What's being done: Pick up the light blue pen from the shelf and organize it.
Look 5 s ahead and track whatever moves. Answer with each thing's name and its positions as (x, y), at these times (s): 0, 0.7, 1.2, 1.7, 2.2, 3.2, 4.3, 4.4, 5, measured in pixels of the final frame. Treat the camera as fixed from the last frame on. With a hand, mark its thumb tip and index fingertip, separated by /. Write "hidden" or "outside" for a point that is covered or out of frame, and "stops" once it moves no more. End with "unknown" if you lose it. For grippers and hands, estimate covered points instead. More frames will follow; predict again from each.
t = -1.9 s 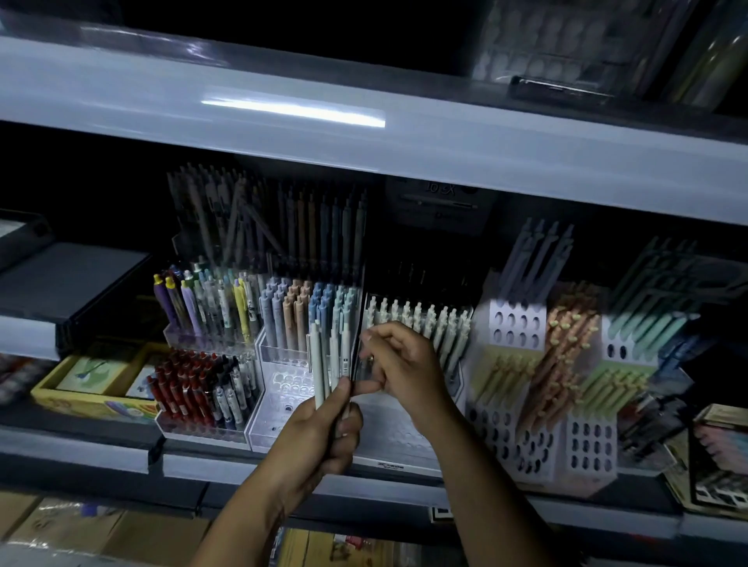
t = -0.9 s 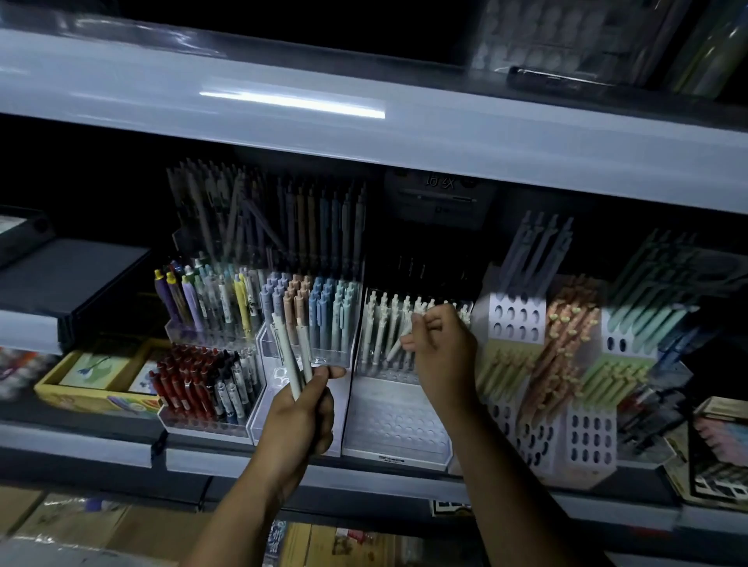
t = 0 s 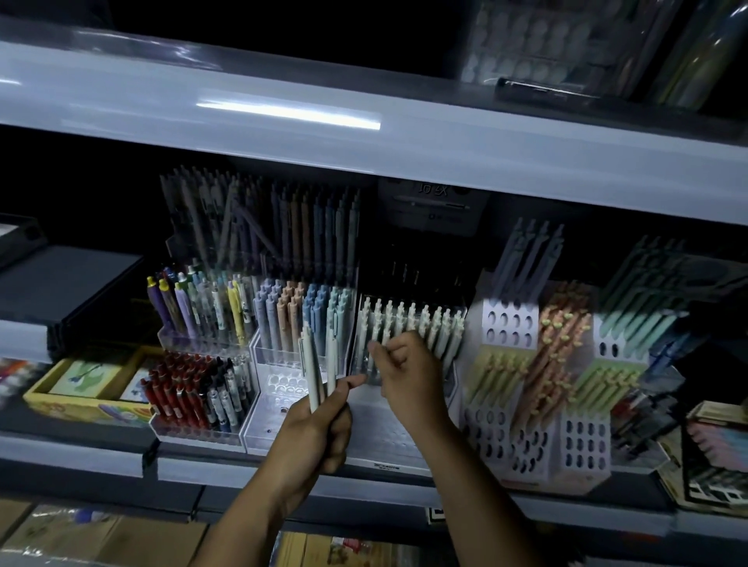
white pen: (332, 365) (380, 358) (413, 346) (401, 343) hidden hidden hidden hidden hidden
white pen: (314, 368) (304, 362) (323, 369) (337, 381) (335, 374) (429, 346) (411, 348) stops
white pen: (310, 373) (298, 368) (319, 372) (326, 374) (322, 365) (347, 370) (350, 372) (350, 374) (361, 374)
left hand: (346, 384)/(364, 376) (330, 374)/(351, 370) (346, 378)/(359, 399) (332, 401)/(331, 416) (331, 391)/(345, 399) (347, 391)/(370, 390) (353, 397)/(360, 386) (353, 397)/(360, 387) (363, 403)/(366, 390)
right hand: (372, 343)/(386, 354) (414, 332)/(407, 346) (432, 326)/(432, 341) (401, 337)/(411, 353) (403, 358)/(413, 361) (445, 325)/(442, 329) (408, 339)/(417, 346) (406, 343)/(417, 346) (408, 339)/(419, 359)

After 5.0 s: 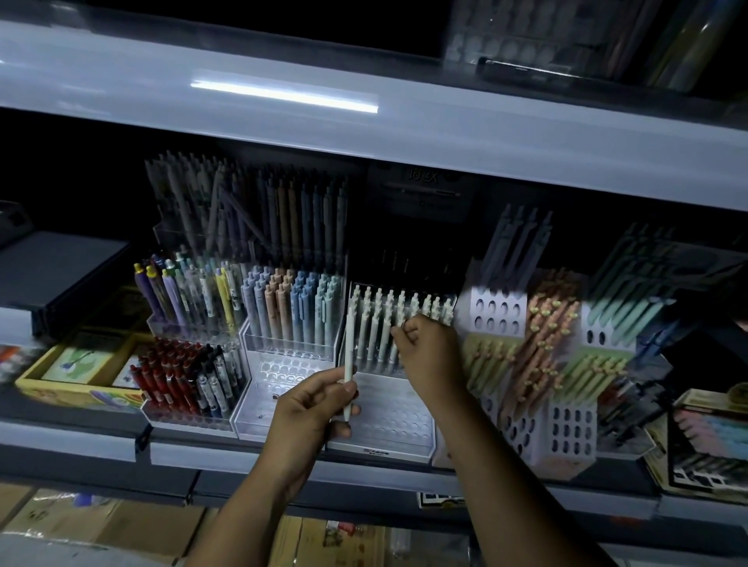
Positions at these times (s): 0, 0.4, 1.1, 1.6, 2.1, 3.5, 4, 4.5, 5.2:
white pen: (348, 361) (362, 357) (428, 330) (417, 331) (409, 338) hidden hidden hidden hidden
left hand: (349, 389)/(353, 377) (362, 389)/(368, 380) (355, 402)/(358, 399) (348, 391)/(350, 388) (344, 396)/(346, 394) outside unknown
right hand: (396, 327)/(407, 346) (402, 341)/(403, 345) (433, 313)/(436, 328) (413, 317)/(420, 330) (402, 336)/(418, 352) outside unknown

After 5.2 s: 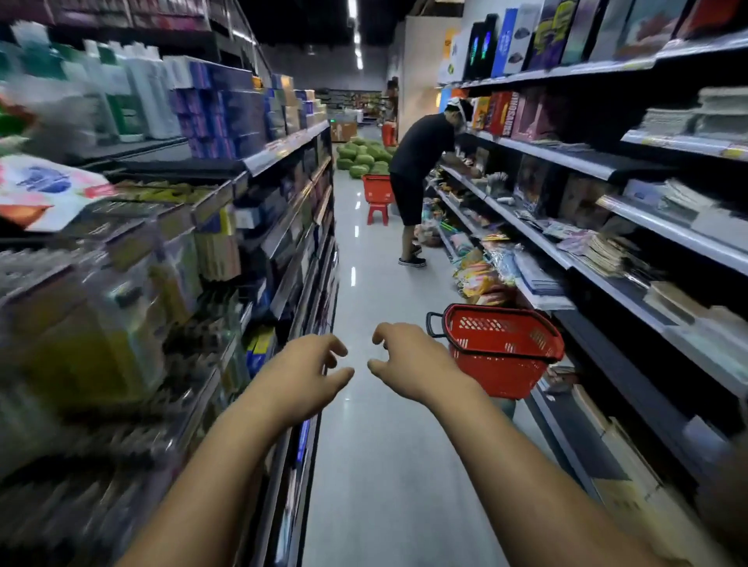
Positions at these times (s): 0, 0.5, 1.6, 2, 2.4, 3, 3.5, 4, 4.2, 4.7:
left hand: (352, 368)/(345, 355) (387, 242)/(385, 239) (434, 166)/(436, 166) (469, 151)/(471, 150) (501, 140)/(504, 140) (547, 140)/(546, 141) (569, 147)/(568, 147) stops
right hand: (372, 358)/(377, 340) (399, 242)/(402, 235) (442, 168)/(446, 167) (476, 153)/(480, 151) (508, 142)/(514, 141) (552, 141)/(556, 141) (582, 142)/(578, 145) stops

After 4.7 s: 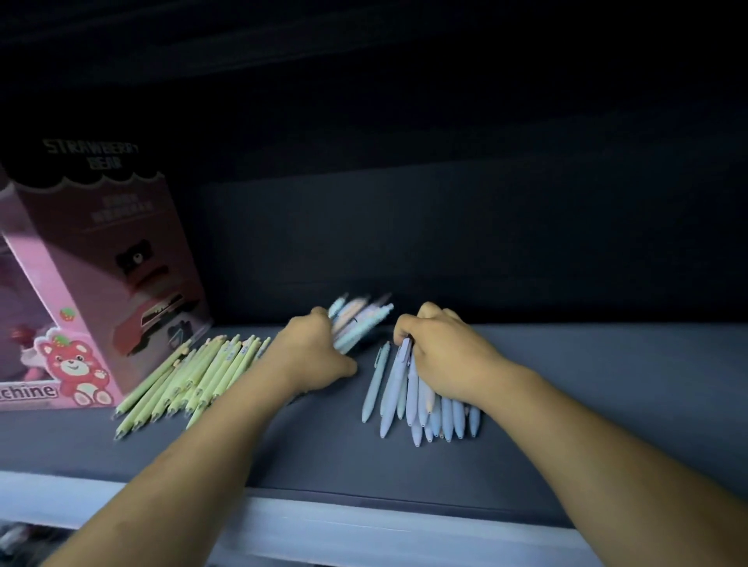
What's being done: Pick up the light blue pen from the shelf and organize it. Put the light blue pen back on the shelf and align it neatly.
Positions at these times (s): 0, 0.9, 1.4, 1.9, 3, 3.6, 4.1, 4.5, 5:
bunch of pastel blue and pink pens: (347, 330) (330, 323) (324, 331) (327, 315) (285, 350) (249, 365) (263, 358) (259, 361) hidden
left hand: (349, 361)/(327, 340) (364, 374)/(361, 352) (362, 370)/(363, 349) (361, 352)/(361, 337) (312, 427)/(328, 407) (301, 441)/(296, 418) (296, 436)/(285, 413) (298, 456)/(277, 445) unknown
right hand: (428, 343)/(400, 347) (290, 290)/(318, 257) (281, 291)/(289, 276) (300, 266)/(311, 271) (242, 292)/(275, 284) (200, 297)/(222, 228) (195, 313)/(278, 265) (208, 317)/(265, 308) unknown

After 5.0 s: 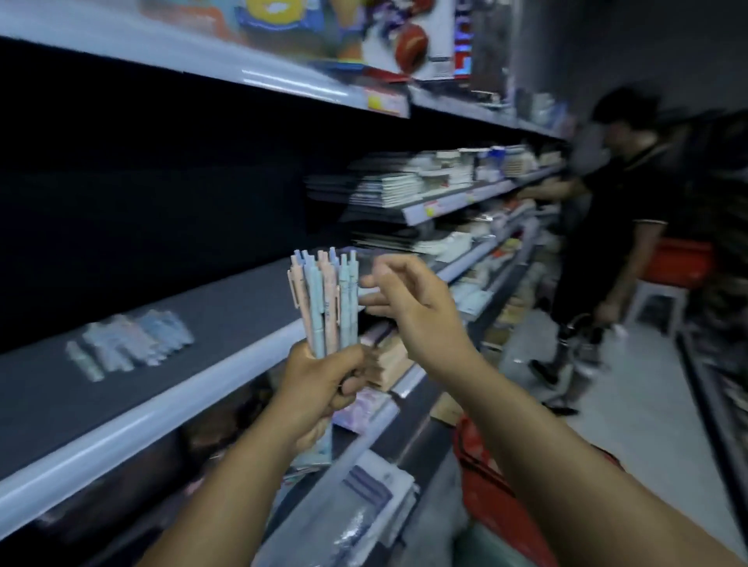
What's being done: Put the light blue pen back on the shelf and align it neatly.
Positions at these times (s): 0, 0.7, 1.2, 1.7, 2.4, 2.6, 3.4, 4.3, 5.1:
bunch of pastel blue and pink pens: (327, 313) outside outside outside (728, 220) (711, 218) (614, 206) (562, 203) (537, 211)
light blue pen: hidden hidden hidden hidden hidden hidden hidden (562, 201) (538, 206)
left hand: (368, 359)/(355, 355) outside outside outside (743, 232)/(737, 230) (723, 230)/(720, 226) (624, 212)/(621, 212) (566, 208)/(570, 205) (543, 212)/(542, 215)
right hand: (377, 268)/(371, 267) outside outside outside (747, 228)/outside (728, 220)/(728, 216) (622, 206)/(619, 204) (563, 200)/(561, 202) (537, 205)/(537, 205)

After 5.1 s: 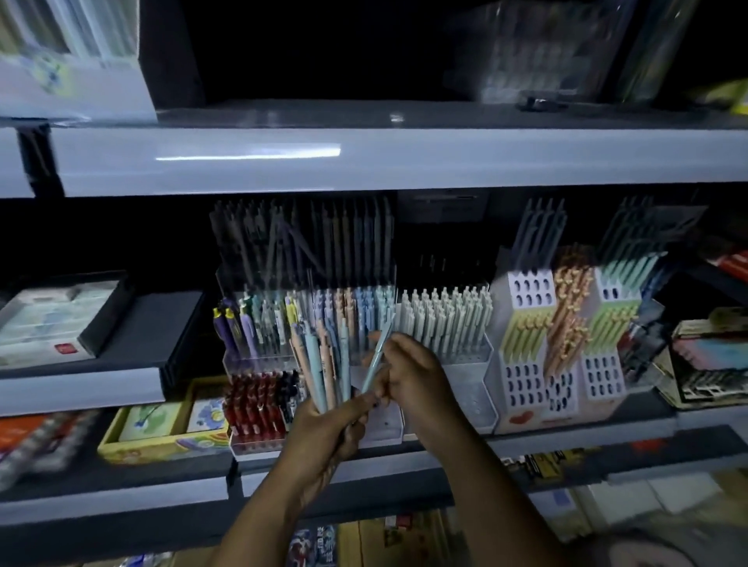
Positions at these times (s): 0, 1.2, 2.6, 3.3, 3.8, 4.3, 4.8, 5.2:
bunch of pastel blue and pink pens: (324, 374) (314, 384) (321, 391) (305, 391) (302, 395) (304, 396) (311, 398) (315, 403)
light blue pen: (379, 352) (404, 363) hidden hidden hidden hidden hidden hidden
light blue pen: hidden hidden (345, 391) (368, 368) (391, 376) (389, 369) (387, 375) hidden
left hand: (372, 398)/(361, 408) (358, 409)/(334, 417) (365, 418)/(353, 416) (345, 402)/(330, 423) (339, 411)/(325, 425) (340, 415)/(327, 423) (347, 419)/(335, 425) (359, 422)/(347, 433)
right hand: (383, 342)/(367, 343) (403, 363)/(402, 374) (349, 366)/(343, 372) (386, 349)/(381, 352) (393, 364)/(397, 377) (384, 374)/(388, 386) (375, 384)/(382, 395) (336, 372)/(336, 376)

